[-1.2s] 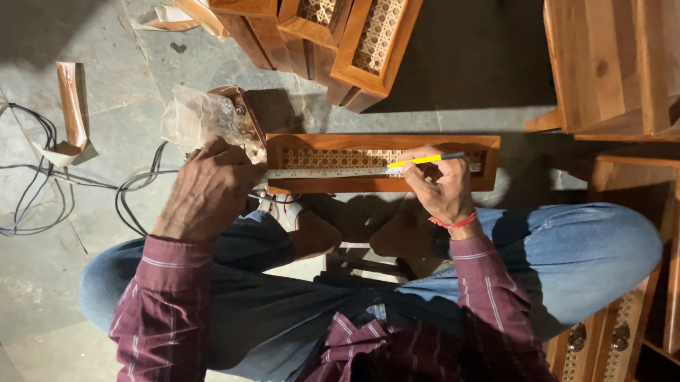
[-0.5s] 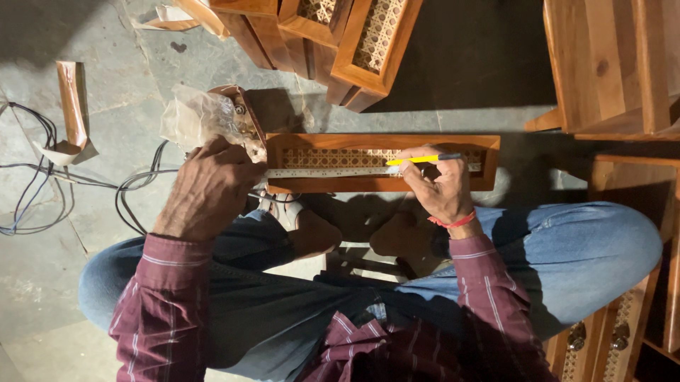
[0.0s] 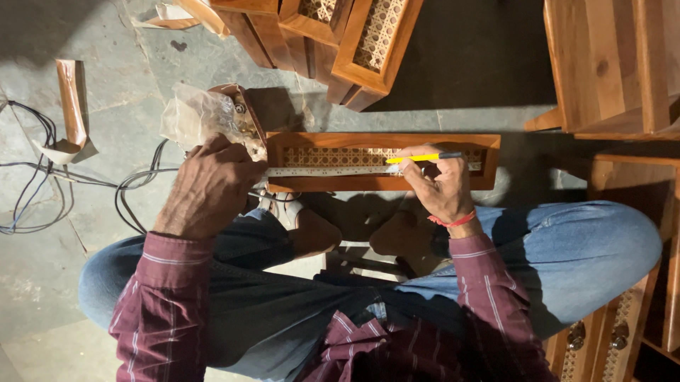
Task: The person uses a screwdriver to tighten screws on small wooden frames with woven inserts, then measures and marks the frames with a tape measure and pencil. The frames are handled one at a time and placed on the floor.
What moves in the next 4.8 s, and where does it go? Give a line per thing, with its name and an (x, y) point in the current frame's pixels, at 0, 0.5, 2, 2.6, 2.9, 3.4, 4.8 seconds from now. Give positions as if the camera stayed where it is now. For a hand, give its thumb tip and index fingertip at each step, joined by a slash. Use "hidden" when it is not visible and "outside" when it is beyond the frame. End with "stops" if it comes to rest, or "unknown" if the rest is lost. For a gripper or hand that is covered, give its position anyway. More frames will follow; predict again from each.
tape measure with white blade: (313, 171) (313, 171) (358, 153) (161, 68) (252, 94) (398, 208) (396, 204)
yellow pencil with dark end: (424, 158) (424, 158) (536, 157) (433, 163) (465, 162) (493, 156) (461, 172)
left hand: (249, 170)/(265, 166) (246, 171)/(265, 167) (234, 170)/(252, 166) (192, 125)/(182, 130) (258, 172)/(255, 172) (398, 264)/(395, 265) (397, 251)/(395, 250)
right hand: (407, 162)/(401, 156) (405, 162)/(400, 154) (528, 157)/(526, 146) (416, 167)/(413, 161) (443, 162)/(444, 149) (472, 150)/(470, 140) (440, 169)/(443, 159)

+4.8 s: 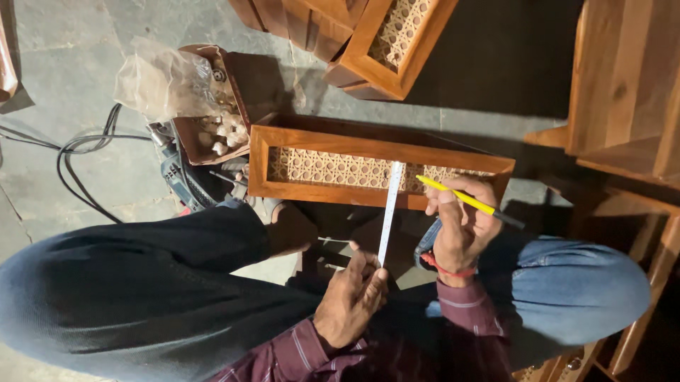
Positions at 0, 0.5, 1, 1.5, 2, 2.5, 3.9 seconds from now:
tape measure with white blade: (389, 219) (389, 217) (388, 222) (390, 208) (407, 182) (413, 184) (381, 276)
yellow pencil with dark end: (470, 201) (455, 215) (412, 222) (406, 217) (406, 212) (411, 212) (605, 273)
left hand: (385, 272)/(381, 268) (385, 267)/(381, 267) (387, 268)/(382, 265) (389, 267)/(383, 268) (392, 270)/(386, 270) (396, 272)/(387, 271) (399, 276)/(393, 278)
right hand: (447, 194)/(452, 183) (435, 205)/(448, 192) (402, 211)/(406, 198) (397, 207)/(401, 193) (396, 203)/(399, 189) (403, 202)/(406, 188) (589, 259)/(588, 228)

